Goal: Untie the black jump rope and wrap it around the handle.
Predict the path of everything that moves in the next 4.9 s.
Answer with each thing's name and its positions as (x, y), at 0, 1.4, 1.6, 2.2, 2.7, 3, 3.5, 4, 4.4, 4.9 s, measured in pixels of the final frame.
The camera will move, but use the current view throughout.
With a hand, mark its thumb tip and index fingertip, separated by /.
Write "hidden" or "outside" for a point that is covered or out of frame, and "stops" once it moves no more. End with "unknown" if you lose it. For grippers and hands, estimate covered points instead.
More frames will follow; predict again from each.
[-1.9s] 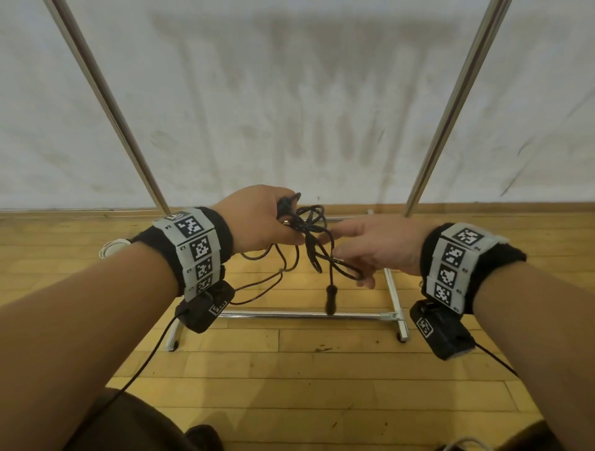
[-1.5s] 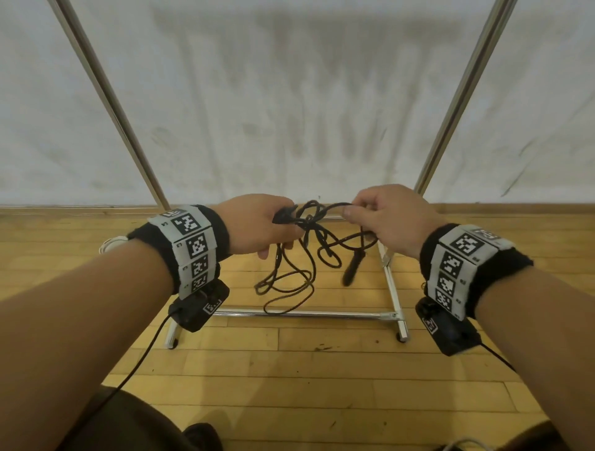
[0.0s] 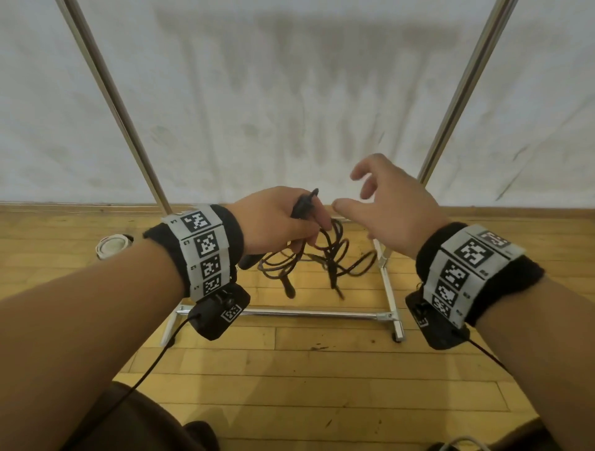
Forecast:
black jump rope: (321, 253) (296, 208) (305, 202) (314, 276) (302, 245) (297, 260) (306, 258) (302, 190) (304, 193) (299, 270)
left hand: (314, 226)/(328, 228) (249, 194)/(241, 203) (246, 198)/(240, 210) (313, 212)/(314, 219) (268, 203)/(259, 212) (295, 207)/(284, 221) (299, 194)/(296, 211) (224, 134)/(237, 152) (241, 148)/(251, 164) (280, 193)/(278, 207)
right hand: (335, 197)/(347, 185) (387, 199)/(397, 218) (435, 195)/(432, 197) (318, 243)/(296, 244) (326, 226)/(321, 232) (309, 214)/(308, 222) (303, 237)/(305, 244) (419, 307)/(417, 306) (461, 308)/(460, 294) (288, 244)/(283, 254)

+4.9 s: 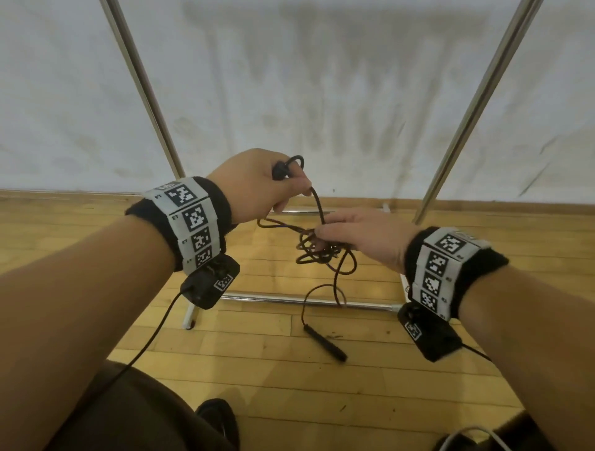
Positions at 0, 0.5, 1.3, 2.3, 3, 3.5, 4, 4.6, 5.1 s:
black jump rope: (323, 251) (311, 236) (319, 244) (333, 212) (336, 189) (340, 198) (331, 171) (338, 213) (326, 273)
left hand: (307, 176)/(304, 190) (282, 177)/(268, 190) (314, 166)/(320, 167) (274, 184)/(280, 188) (310, 187)/(332, 154) (323, 200)/(319, 199) (267, 158)/(258, 162) (288, 203)/(285, 202) (317, 171)/(318, 192)
right hand: (313, 225)/(308, 236) (356, 231)/(344, 227) (317, 206)/(310, 210) (355, 200)/(356, 211) (369, 172)/(350, 173) (373, 155)/(353, 159) (441, 169)/(431, 190) (436, 177)/(423, 185) (316, 195)/(307, 184)

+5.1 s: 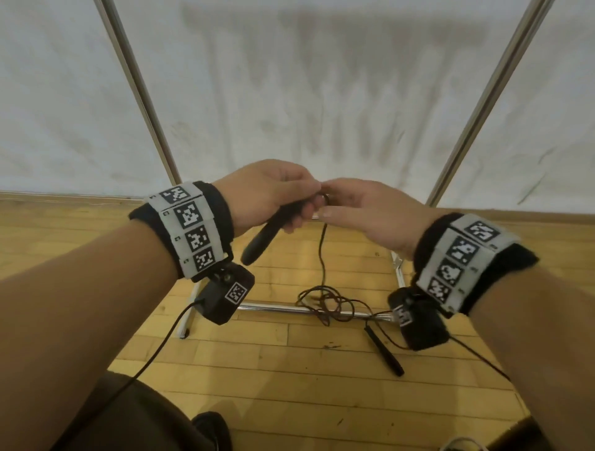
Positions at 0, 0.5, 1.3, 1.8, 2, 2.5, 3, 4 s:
black jump rope: (324, 290) (378, 315) (336, 300) (358, 275) (356, 275) (332, 241) (319, 274) (321, 240)
left hand: (316, 185)/(317, 206) (136, 161)/(145, 160) (259, 144)/(251, 161) (305, 228)/(314, 208) (338, 224)/(331, 229) (271, 168)/(277, 185) (297, 230)/(303, 227) (249, 176)/(257, 189)
right hand: (315, 210)/(306, 198) (367, 266)/(369, 278) (332, 243)/(336, 257) (335, 233)/(336, 248) (328, 226)/(321, 235) (348, 242)/(340, 222) (353, 223)/(347, 229) (470, 266)/(470, 260)

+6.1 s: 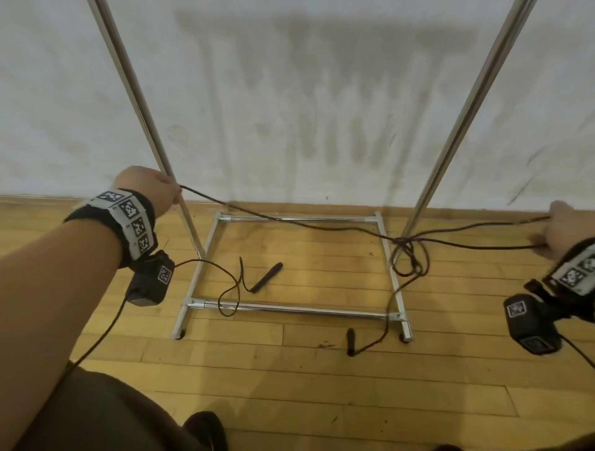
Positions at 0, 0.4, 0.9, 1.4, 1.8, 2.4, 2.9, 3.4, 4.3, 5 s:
black jump rope: (372, 242) (322, 251) (305, 231) (349, 272) (339, 240) (355, 301) (351, 294) (310, 216) (332, 250) (294, 286)
left hand: (176, 184)/(178, 195) (275, 190)/(272, 190) (168, 117)/(180, 132) (342, 234)/(346, 228) (226, 107)/(237, 127) (355, 236)/(352, 237) (341, 220)/(340, 228) (158, 131)/(167, 125) (349, 197)/(350, 265) (235, 221)/(233, 233)
right hand: (533, 220)/(532, 219) (404, 223)/(398, 207) (356, 278)/(363, 289) (330, 225)/(325, 246) (369, 272)/(372, 283) (347, 229)/(344, 249) (347, 208)/(354, 228) (433, 279)/(449, 298) (472, 112)/(445, 127) (422, 247)/(416, 257)

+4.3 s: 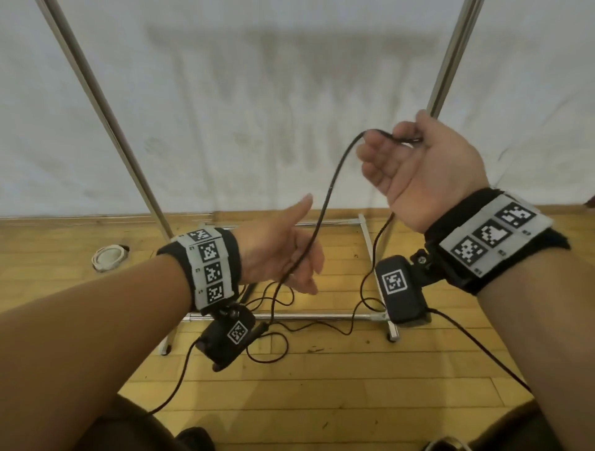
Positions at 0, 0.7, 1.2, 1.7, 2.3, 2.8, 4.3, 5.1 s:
black jump rope: (302, 256) (273, 293) (259, 306) (254, 320) (260, 329) (255, 273) (304, 256) (294, 256)
left hand: (315, 203)/(321, 269) (210, 232)/(209, 244) (225, 260)/(221, 273) (225, 313)/(227, 316) (226, 310)/(231, 315) (255, 252)/(252, 256) (299, 175)/(302, 183) (301, 216)/(308, 216)
right hand: (424, 117)/(399, 131) (396, 247)/(390, 256) (278, 289)/(287, 294) (247, 299)/(250, 301) (249, 306)/(253, 311) (251, 214)/(261, 218) (285, 234)/(293, 245) (307, 193)/(300, 205)

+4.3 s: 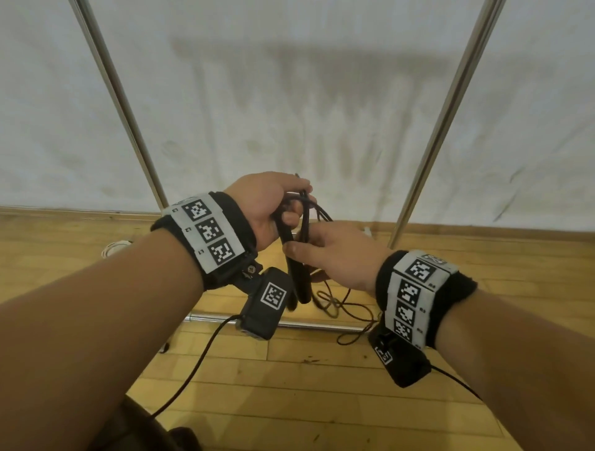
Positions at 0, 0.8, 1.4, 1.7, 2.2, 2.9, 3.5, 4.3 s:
black jump rope: (302, 265) (293, 264) (295, 264) (294, 272) (317, 272) (303, 225) (316, 225) (315, 207)
left hand: (303, 186)/(306, 194) (303, 225)/(311, 226) (259, 223)/(264, 219) (292, 243)/(310, 233) (283, 226)/(290, 226) (289, 153)/(284, 149) (306, 253)/(293, 214) (303, 227)/(294, 215)
right hand: (285, 242)/(292, 253) (311, 204)/(302, 214) (395, 208)/(392, 217) (308, 229)/(296, 195) (303, 204)/(308, 212) (297, 192)/(279, 215) (313, 197)/(321, 219) (327, 226)/(325, 245)

